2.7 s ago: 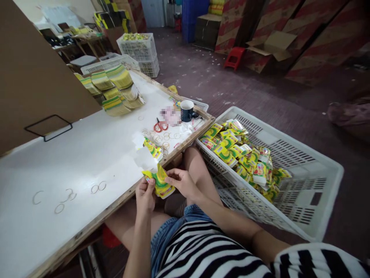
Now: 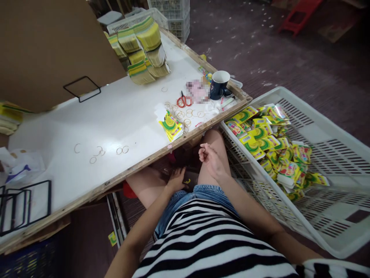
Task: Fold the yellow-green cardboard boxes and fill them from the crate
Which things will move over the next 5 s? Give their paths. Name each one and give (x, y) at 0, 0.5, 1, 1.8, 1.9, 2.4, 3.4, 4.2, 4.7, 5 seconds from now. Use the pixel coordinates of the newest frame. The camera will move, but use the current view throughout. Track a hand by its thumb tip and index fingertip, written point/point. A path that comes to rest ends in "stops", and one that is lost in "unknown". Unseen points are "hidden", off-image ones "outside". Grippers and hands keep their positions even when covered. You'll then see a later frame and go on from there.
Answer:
yellow-green cardboard box: (170, 125) (170, 125) (170, 125) (165, 125) (165, 125) (166, 127) (163, 122) (173, 154) (175, 173) (179, 169)
left hand: (187, 180)/(184, 166) (184, 174)/(184, 170) (183, 179)/(182, 172) (187, 179)/(187, 169) (186, 177)/(186, 167) (164, 142)/(160, 137) (158, 129)/(154, 130) (171, 162)/(169, 160) (170, 162)/(173, 157) (178, 168)/(166, 152)
right hand: (205, 144)/(202, 147) (200, 145)/(199, 148) (171, 128)/(175, 122) (170, 128)/(177, 123) (169, 129)/(177, 123) (171, 129)/(176, 124) (175, 122)/(172, 125) (170, 156)/(167, 145) (180, 158)/(179, 149) (184, 158)/(184, 145)

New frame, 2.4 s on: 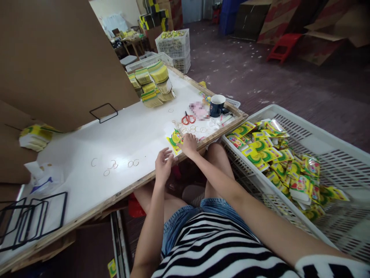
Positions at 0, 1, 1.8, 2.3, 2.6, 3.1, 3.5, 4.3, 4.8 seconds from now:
yellow-green cardboard box: (175, 141) (173, 136) (183, 157) (184, 173) (187, 169) (193, 178) (191, 178) (195, 173) (214, 149)
left hand: (173, 154)/(169, 149) (167, 142)/(164, 144) (180, 170)/(178, 169) (179, 169)/(182, 167) (186, 175)/(175, 161) (191, 184)/(181, 165) (190, 181)/(186, 168) (195, 176)/(191, 163) (189, 151)/(183, 143)
right hand: (179, 143)/(183, 138) (182, 137)/(179, 140) (178, 164)/(176, 155) (187, 166)/(187, 158) (191, 166)/(191, 155) (194, 167)/(192, 163) (192, 175)/(188, 167) (197, 172)/(195, 163) (226, 154)/(228, 149)

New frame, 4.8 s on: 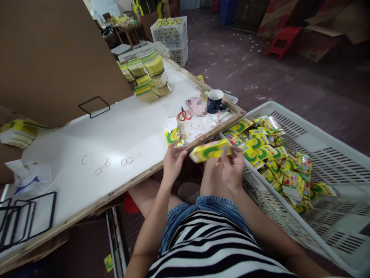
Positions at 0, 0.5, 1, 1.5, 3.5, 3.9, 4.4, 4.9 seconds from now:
yellow-green cardboard box: (172, 136) (172, 136) (193, 161) (190, 166) hidden hidden hidden hidden
yellow-green cardboard box: hidden hidden (173, 136) (173, 136) (173, 138) (173, 138) (185, 160) (184, 166)
left hand: (184, 150)/(179, 142) (168, 142)/(166, 138) (188, 169)/(195, 166) (186, 167)/(182, 161) (175, 140)/(164, 134) (172, 142)/(167, 140) (186, 165)/(182, 166) (184, 166)/(186, 162)
right hand: (222, 153)/(225, 148) (205, 154)/(204, 150) (188, 162)/(191, 155) (193, 162)/(193, 160) (228, 150)/(226, 153) (201, 156)/(201, 154) (187, 157)/(186, 146) (192, 161)/(196, 150)

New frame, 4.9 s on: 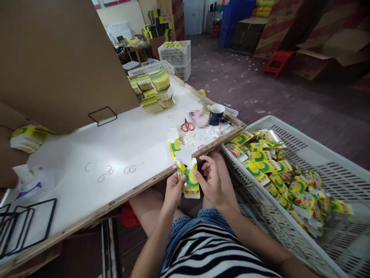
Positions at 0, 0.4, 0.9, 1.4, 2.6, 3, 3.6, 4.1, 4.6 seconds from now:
yellow-green cardboard box: (188, 176) (192, 177) (190, 184) (195, 188) (194, 181) (199, 183) hidden hidden hidden
yellow-green cardboard box: (175, 145) (175, 145) (175, 145) (175, 145) (175, 145) (175, 145) (178, 145) (190, 155) (192, 180)
left hand: (188, 176)/(190, 172) (189, 181)/(182, 164) (189, 187)/(185, 174) (193, 189)/(187, 168) (194, 182)/(190, 167) (198, 179)/(193, 165) (178, 152)/(171, 149) (186, 165)/(183, 166) (190, 186)/(198, 183)
right hand: (196, 171)/(200, 160) (196, 173)/(196, 163) (195, 181)/(192, 164) (199, 172)/(195, 163) (196, 178)/(194, 167) (201, 171)/(200, 167) (217, 167)/(221, 166) (190, 167)/(190, 152) (189, 175)/(192, 171)

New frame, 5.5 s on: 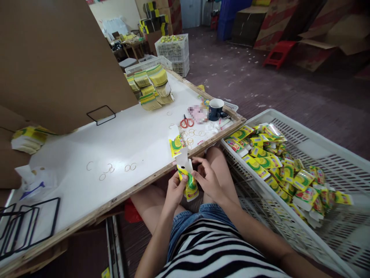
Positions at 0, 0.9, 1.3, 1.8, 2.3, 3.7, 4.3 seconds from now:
yellow-green cardboard box: (188, 178) (187, 176) (188, 171) (191, 185) (189, 187) (189, 184) (189, 182)
left hand: (189, 176)/(190, 173) (185, 175)/(187, 171) (190, 177)/(180, 167) (191, 189)/(185, 174) (189, 188)/(181, 166) (189, 184)/(182, 167) (187, 179)/(188, 171)
right hand: (192, 170)/(192, 160) (190, 172)/(187, 162) (191, 171)/(192, 164) (194, 175)/(192, 176) (193, 172)/(187, 168) (191, 176)/(189, 168) (192, 172)/(190, 170)

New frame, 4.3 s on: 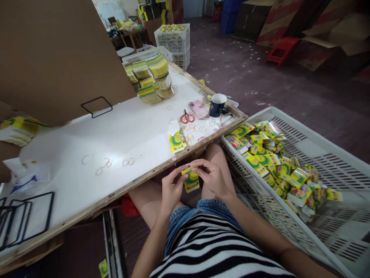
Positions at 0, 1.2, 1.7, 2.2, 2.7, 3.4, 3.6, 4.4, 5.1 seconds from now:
yellow-green cardboard box: (176, 140) (177, 138) (177, 138) (177, 139) (177, 139) (177, 141) (176, 138) (180, 159) (179, 162)
left hand: (188, 175)/(189, 167) (178, 144)/(172, 142) (178, 144)/(170, 141) (177, 145)/(172, 143) (176, 144)/(172, 137) (176, 143)/(172, 136) (173, 142)/(172, 135) (177, 167)/(183, 158) (177, 170)/(182, 161)
right hand: (193, 169)/(191, 166) (212, 157)/(208, 155) (211, 159)/(207, 158) (210, 160)/(206, 160) (209, 161)/(205, 160) (199, 158)/(196, 158) (186, 146)/(186, 140) (185, 157)/(187, 158) (185, 163)/(186, 160)

